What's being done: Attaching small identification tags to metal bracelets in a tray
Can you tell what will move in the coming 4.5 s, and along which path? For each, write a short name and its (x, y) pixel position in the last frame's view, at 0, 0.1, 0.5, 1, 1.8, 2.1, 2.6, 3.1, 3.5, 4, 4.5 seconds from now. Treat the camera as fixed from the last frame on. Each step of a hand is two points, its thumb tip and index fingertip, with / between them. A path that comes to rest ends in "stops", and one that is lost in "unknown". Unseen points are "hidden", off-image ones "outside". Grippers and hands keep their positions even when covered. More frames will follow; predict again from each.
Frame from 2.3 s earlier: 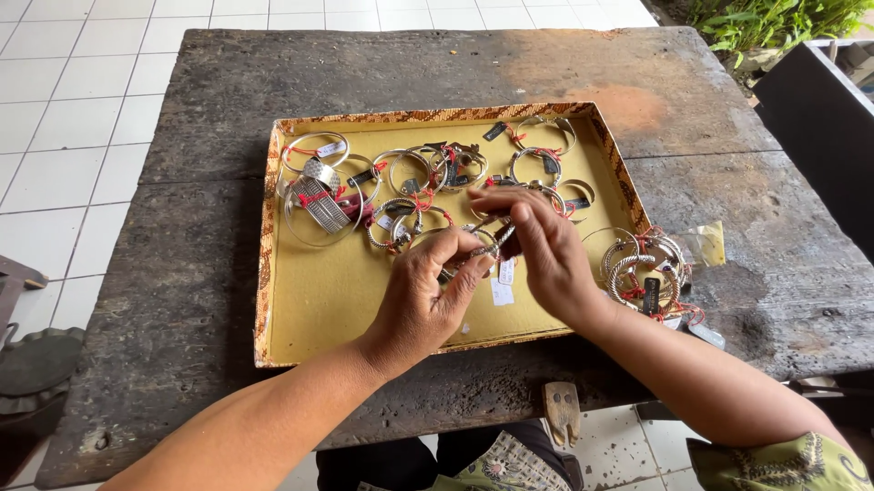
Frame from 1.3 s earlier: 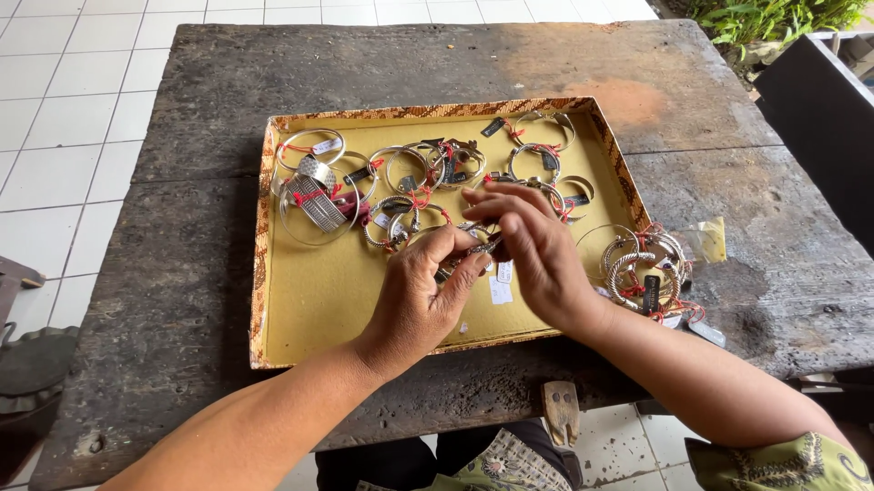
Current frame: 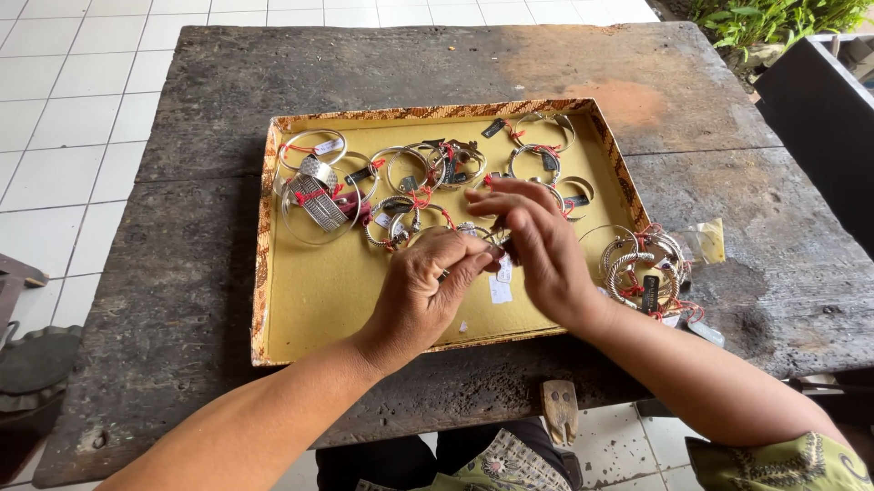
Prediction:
silver bracelet with red string and white tag: (481, 251) (480, 247) (476, 235) (479, 249) (492, 260) (497, 264) (495, 261) (494, 258) (507, 252) (492, 256) (497, 255)
maroon polishing cloth: hidden hidden (524, 202) (506, 243) hidden hidden hidden hidden (529, 241) hidden hidden
left hand: (489, 249)/(497, 262) (487, 251)/(492, 263) (469, 234)/(488, 242) (473, 236)/(499, 256) (507, 277)/(511, 290) (503, 272)/(500, 283) (496, 271)/(492, 283) (494, 262)/(498, 280) (504, 269)/(503, 274) (505, 267)/(506, 283) (500, 266)/(500, 281)
right hand: (517, 211)/(470, 206) (492, 255)/(452, 220) (537, 168)/(496, 195) (502, 211)/(506, 257) (492, 252)/(509, 268) (505, 212)/(489, 257) (486, 247)/(485, 258) (507, 234)/(484, 252) (514, 187)/(532, 237) (500, 226)/(483, 245) (503, 200)/(471, 227)

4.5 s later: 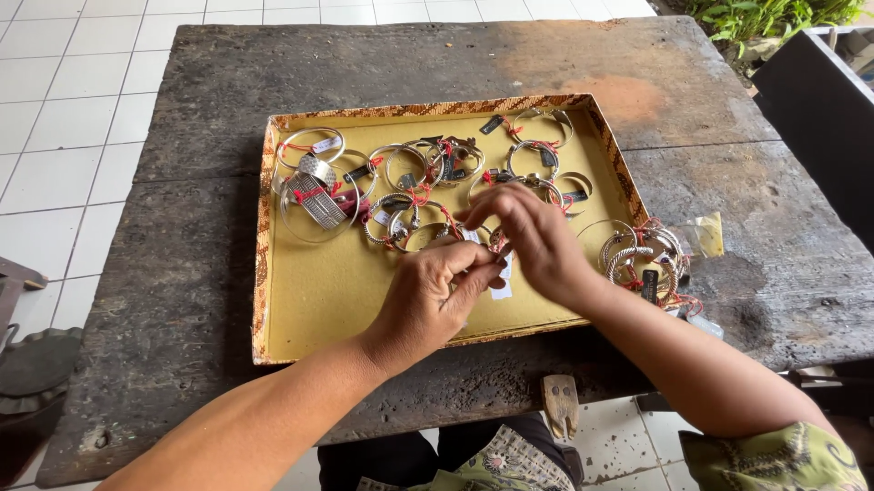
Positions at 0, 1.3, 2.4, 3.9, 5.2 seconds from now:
silver bracelet with red string and white tag: (494, 252) (498, 252) (473, 241) (460, 206) (464, 225)
left hand: (498, 263)/(498, 278) (501, 259)/(509, 264) (495, 255)/(503, 264) (422, 208)/(442, 223) (427, 213)/(459, 195)
right hand: (500, 197)/(468, 224) (505, 185)/(502, 235) (501, 222)/(466, 221) (519, 201)/(505, 187) (489, 215)/(480, 217)

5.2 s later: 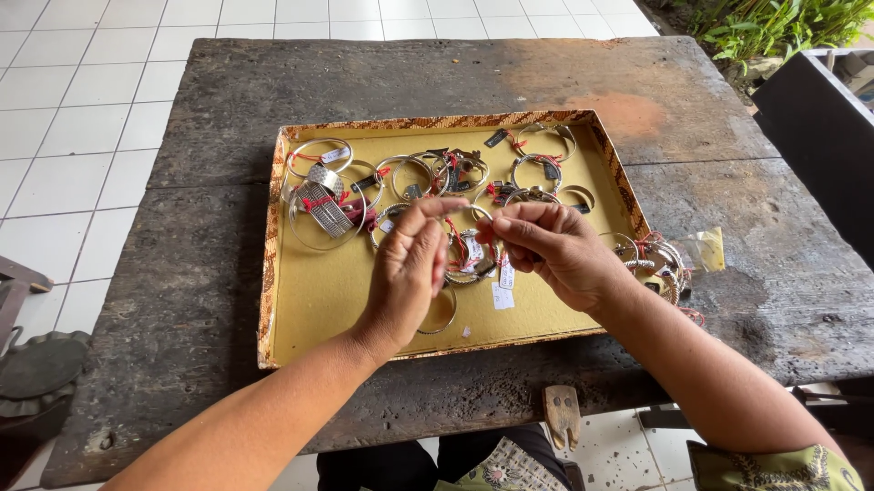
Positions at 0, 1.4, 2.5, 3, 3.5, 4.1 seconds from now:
silver bracelet with red string and white tag: (467, 235) (453, 220) (465, 249) (464, 246) (480, 235) (478, 243)
maroon polishing cloth: hidden hidden (517, 238) (524, 230) (520, 213) (522, 220)
left hand: (431, 222)/(463, 205) (411, 219)/(429, 205) (482, 244)/(480, 225) (441, 226)/(452, 225) (462, 224)/(471, 222) (469, 233)/(475, 235)
right hand: (492, 226)/(483, 227) (482, 251)/(452, 228) (490, 242)/(490, 224) (497, 237)/(496, 221) (506, 214)/(491, 205) (516, 215)/(522, 191)

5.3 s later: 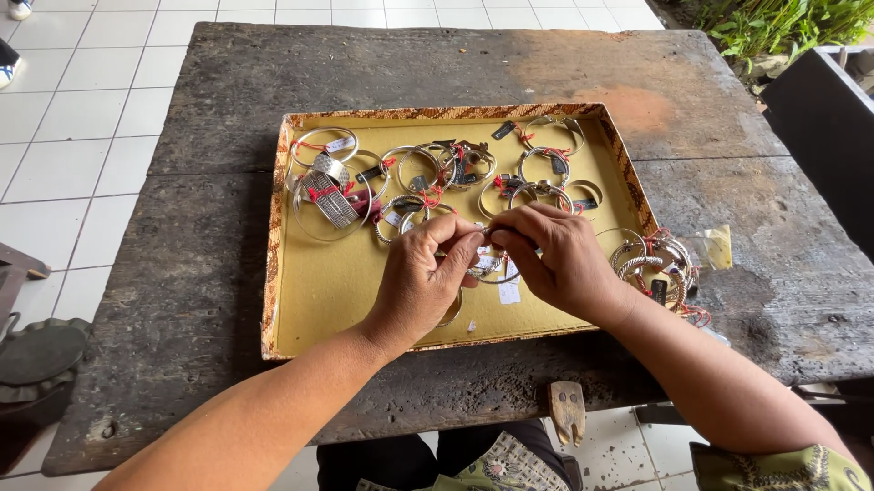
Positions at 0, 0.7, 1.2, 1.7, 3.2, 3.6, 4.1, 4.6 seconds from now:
silver bracelet with red string and white tag: (492, 256) (481, 238) (492, 246) (492, 243) (487, 258) (499, 253) (491, 244) (501, 243)
maroon polishing cloth: hidden (502, 215) (513, 229) (515, 196) (492, 235) (514, 213) (507, 220) (520, 205)
left hand: (480, 234)/(485, 241) (462, 221)/(471, 232) (471, 225)/(479, 231) (469, 223)/(477, 232) (481, 239)/(483, 246) (477, 234)/(481, 243) (467, 225)/(476, 234) (485, 238)/(488, 237)
right hand: (500, 232)/(490, 229) (509, 215)/(484, 201) (510, 216)/(519, 251) (531, 193)/(495, 174) (494, 238)/(491, 230) (521, 199)/(491, 225) (504, 223)/(495, 250) (524, 196)/(503, 238)

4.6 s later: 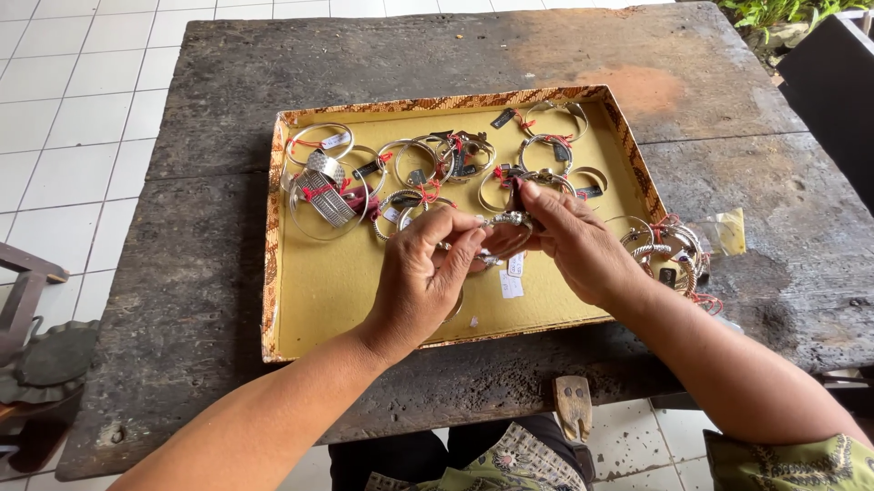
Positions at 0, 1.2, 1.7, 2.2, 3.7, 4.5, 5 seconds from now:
silver bracelet with red string and white tag: (500, 236) (496, 241) (500, 243) (472, 216) (473, 215) (491, 235) (484, 237)
maroon polishing cloth: (519, 195) (505, 199) (514, 195) (521, 187) (510, 189) (504, 224) (501, 237)
left hand: (482, 231)/(486, 229) (480, 228)/(484, 235) (478, 228)/(480, 236) (460, 214)/(468, 221) (463, 217)/(467, 225) (476, 231)/(481, 234) (478, 226)/(479, 225)
right hand: (523, 185)/(502, 230) (517, 188)/(478, 208) (527, 181)/(491, 224) (504, 211)/(511, 201) (546, 172)/(552, 155) (518, 220)/(512, 217) (508, 237)/(505, 238)

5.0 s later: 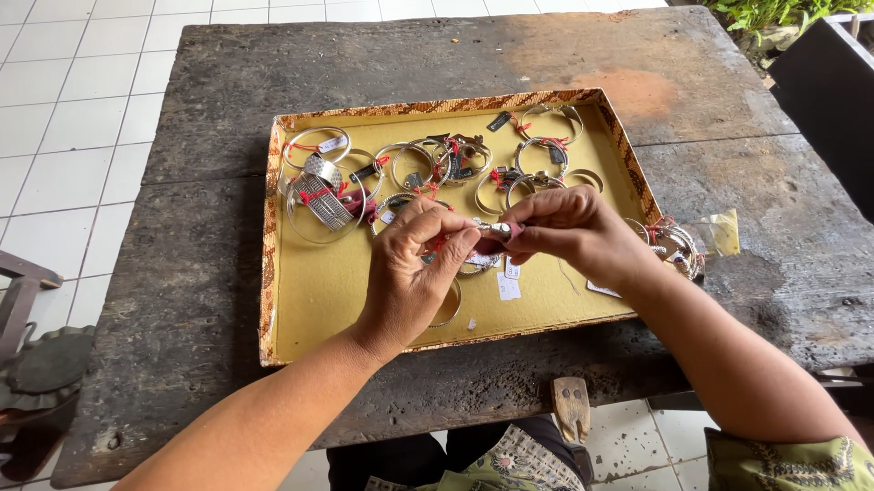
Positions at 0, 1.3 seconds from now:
silver bracelet with red string and white tag: (481, 239) (465, 229)
maroon polishing cloth: (497, 239) (491, 256)
left hand: (474, 228)/(475, 227) (481, 239)/(470, 187)
right hand: (505, 239)/(502, 240) (478, 265)/(473, 260)

